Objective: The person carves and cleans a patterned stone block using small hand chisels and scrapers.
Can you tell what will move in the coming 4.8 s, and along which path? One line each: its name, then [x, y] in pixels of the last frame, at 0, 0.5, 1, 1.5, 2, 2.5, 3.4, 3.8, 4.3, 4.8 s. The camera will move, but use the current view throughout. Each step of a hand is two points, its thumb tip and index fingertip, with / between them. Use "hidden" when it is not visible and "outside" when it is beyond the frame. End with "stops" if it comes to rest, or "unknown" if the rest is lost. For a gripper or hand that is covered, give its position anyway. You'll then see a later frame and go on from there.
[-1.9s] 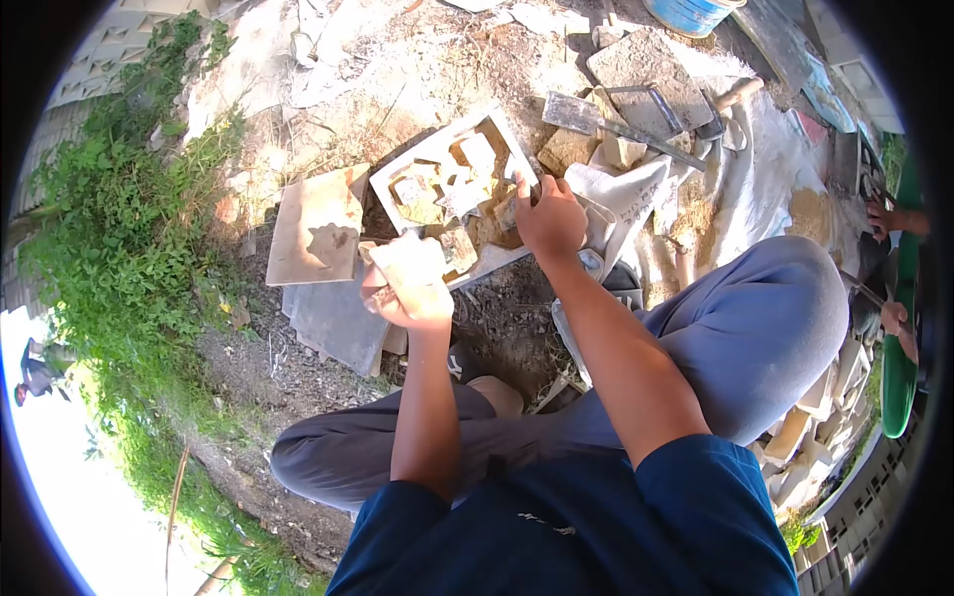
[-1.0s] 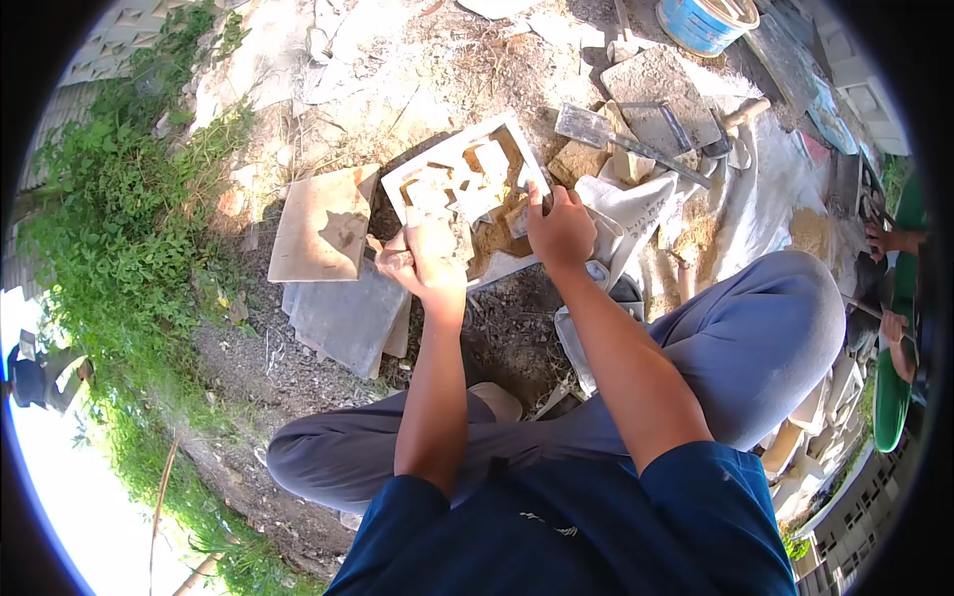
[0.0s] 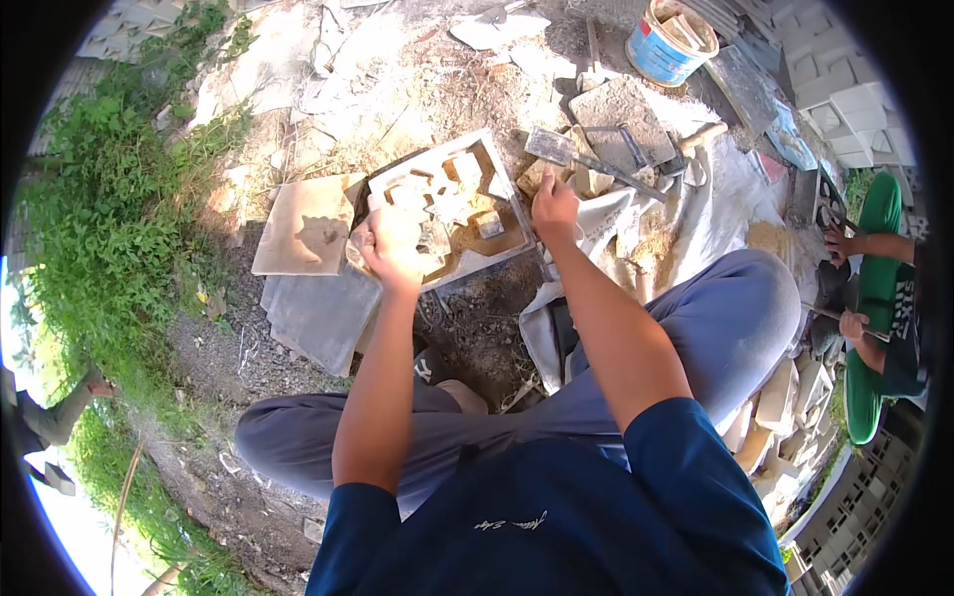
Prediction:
green-handled brush: [420, 238] [354, 271] [334, 269] [340, 255] [347, 261] stops
long flat metal chisel with wide blade: [595, 164] [587, 163] [585, 156] [542, 175] [550, 197] [571, 205] [546, 224] [499, 200] [439, 170] [309, 181]
left hand: [368, 203]/[388, 232] [260, 282]/[296, 297] [263, 302]/[285, 298] [270, 275]/[277, 273] [383, 226]/[384, 209] [473, 214]/[466, 170] [464, 206]/[473, 206] [420, 227]/[427, 222] [392, 234]/[404, 222] [351, 235]/[368, 231]
right hand: [540, 174]/[544, 185] [612, 192]/[617, 168] [611, 172]/[627, 170] [551, 207]/[572, 216] [552, 227]/[555, 236] [571, 229]/[577, 234] [573, 240]/[590, 241] [545, 189]/[565, 166] [446, 18]/[404, 87] [285, 76]/[329, 124]

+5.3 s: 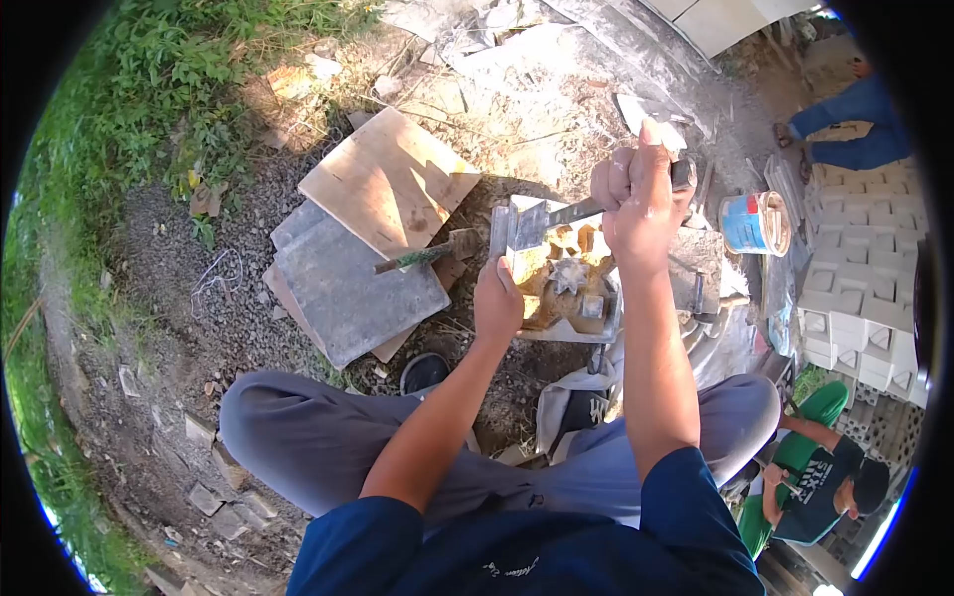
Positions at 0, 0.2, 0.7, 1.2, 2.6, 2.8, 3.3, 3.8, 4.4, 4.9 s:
long flat metal chisel with wide blade: [587, 207] [575, 199] [569, 190] [554, 201] [593, 155] [611, 165] [591, 190] [583, 229] [583, 253] [584, 235]
right hand: [645, 128]/[643, 180] [630, 119]/[626, 162] [626, 109]/[607, 126] [585, 129]/[579, 179] [574, 103]/[568, 161] [591, 109]/[586, 167] [562, 134]/[568, 193] [626, 189]/[622, 249] [591, 223]/[583, 233] [581, 186]/[578, 212]

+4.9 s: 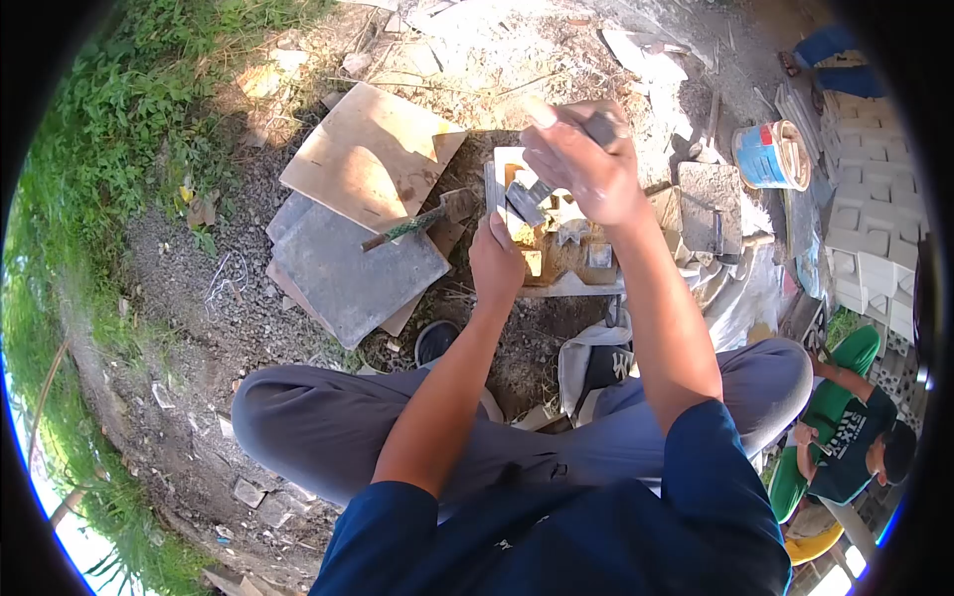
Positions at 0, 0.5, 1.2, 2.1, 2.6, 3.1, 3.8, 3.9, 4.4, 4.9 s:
long flat metal chisel with wide blade: [549, 182] [541, 187] [568, 190] [599, 220] [611, 209] [595, 223] [578, 218] [568, 214] [589, 211] [575, 205]
right hand: [534, 125]/[539, 156] [520, 122]/[521, 152] [689, 142]/[589, 183] [714, 179]/[677, 227] [729, 165]/[700, 210] [695, 179]/[668, 230] [621, 169]/[611, 214] [618, 170]/[608, 215] [645, 152]/[634, 204] [616, 125]/[603, 174]

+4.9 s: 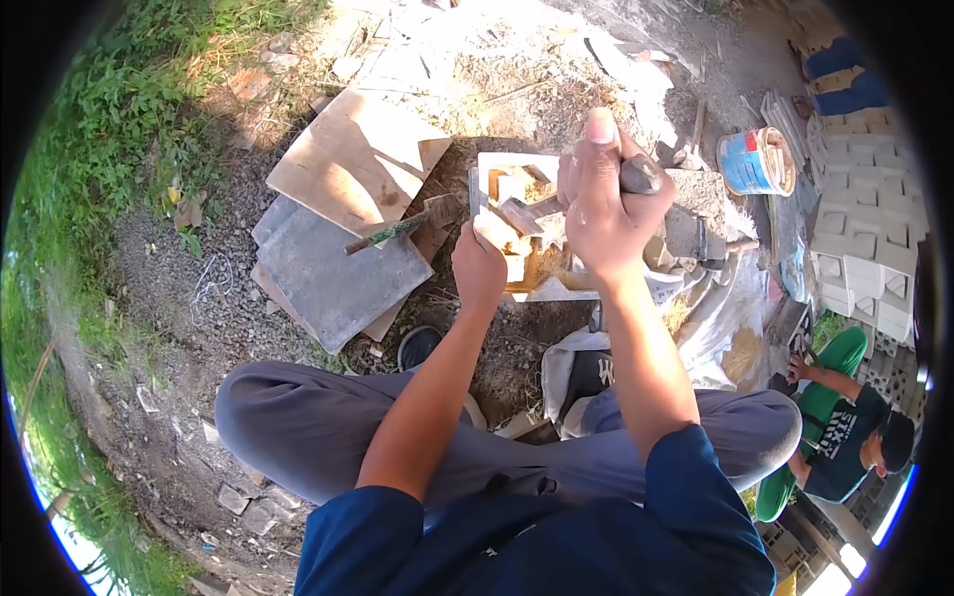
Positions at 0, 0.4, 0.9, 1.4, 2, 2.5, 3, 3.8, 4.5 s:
long flat metal chisel with wide blade: [555, 206] [534, 201] [518, 195] [504, 203] [494, 202] [576, 175] [533, 154] [558, 169] [576, 262]
left hand: [481, 229]/[481, 225] [481, 228]/[481, 223] [480, 225]/[482, 229] [479, 221]/[483, 227] [479, 221]/[482, 231] [477, 220]/[484, 230] [480, 221]/[484, 229] [473, 223]/[483, 233] [441, 228]/[473, 216]
right hand: [596, 126]/[583, 175] [546, 119]/[559, 171] [526, 100]/[532, 145] [498, 129]/[535, 174] [499, 119]/[527, 162] [702, 79]/[660, 152] [606, 48]/[575, 101] [613, 72]/[604, 132] [708, 248]/[644, 221]

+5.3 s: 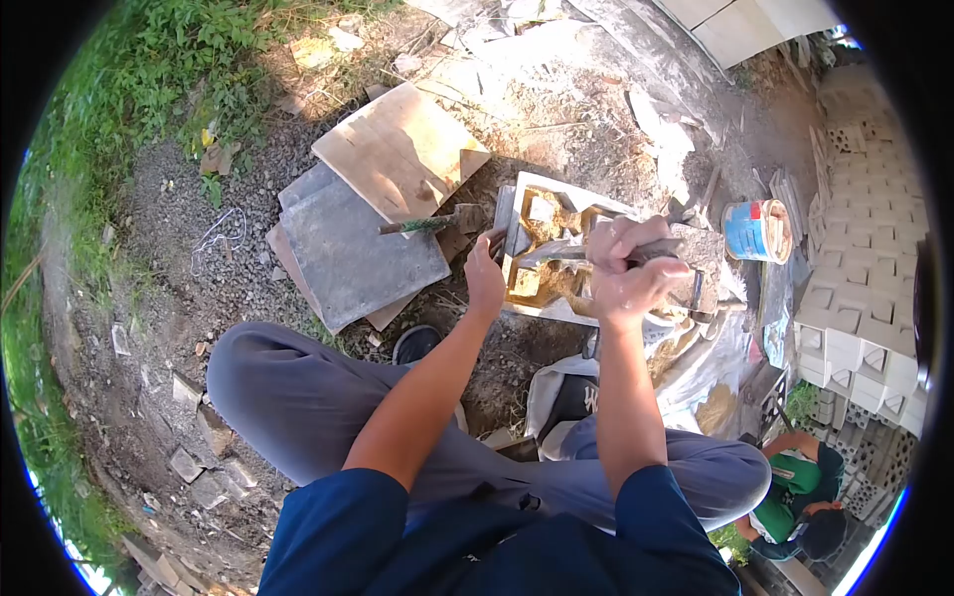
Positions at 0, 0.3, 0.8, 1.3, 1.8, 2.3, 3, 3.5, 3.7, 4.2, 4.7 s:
long flat metal chisel with wide blade: [583, 253] [588, 256] [584, 257] [585, 263] [579, 256] [580, 249] [596, 261] [581, 261] [583, 254] [575, 232] [579, 239]
right hand: [691, 275]/[623, 259] [704, 310]/[630, 268] [696, 319]/[624, 279] [691, 309]/[621, 268] [684, 316]/[618, 272] [686, 280]/[618, 264] [713, 316]/[638, 273] [687, 340]/[616, 286] [689, 344]/[623, 283] [678, 327]/[611, 263] [682, 331]/[611, 262]

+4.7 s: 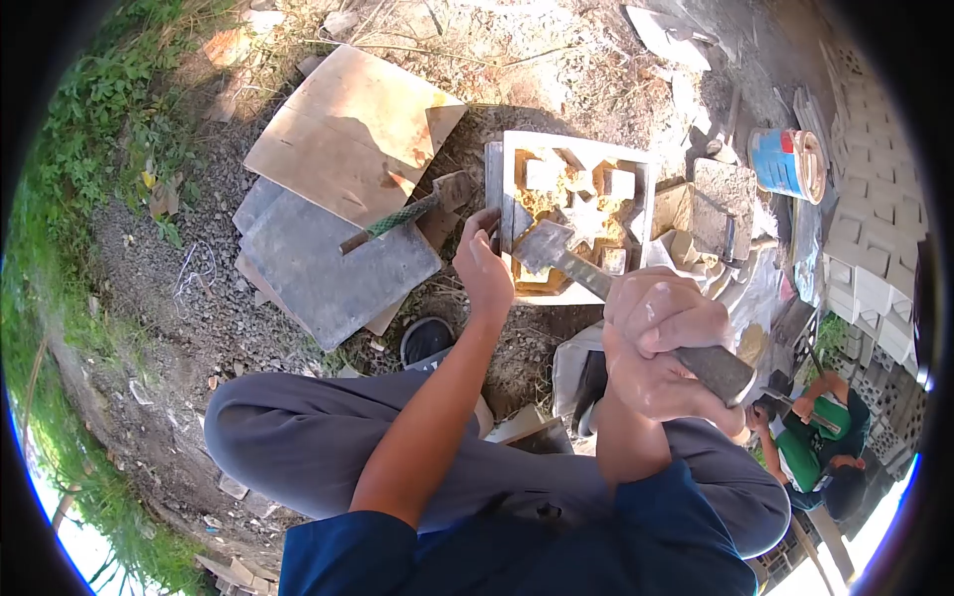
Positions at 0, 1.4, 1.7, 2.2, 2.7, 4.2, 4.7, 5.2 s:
long flat metal chisel with wide blade: [599, 282] [561, 353] [568, 357] [560, 372] [566, 418] [621, 326] [579, 318] [581, 317]
left hand: [478, 232]/[498, 211] [474, 235]/[502, 209] [480, 232]/[506, 205] [476, 235]/[498, 234] [484, 230]/[506, 194] [556, 283]/[512, 195] stops
right hand: [731, 431]/[648, 320] [658, 464]/[604, 391] [665, 487]/[610, 403] [653, 463]/[585, 382] [610, 507]/[564, 395] [782, 413]/[698, 364] [710, 404]/[661, 355] [685, 385]/[654, 338]

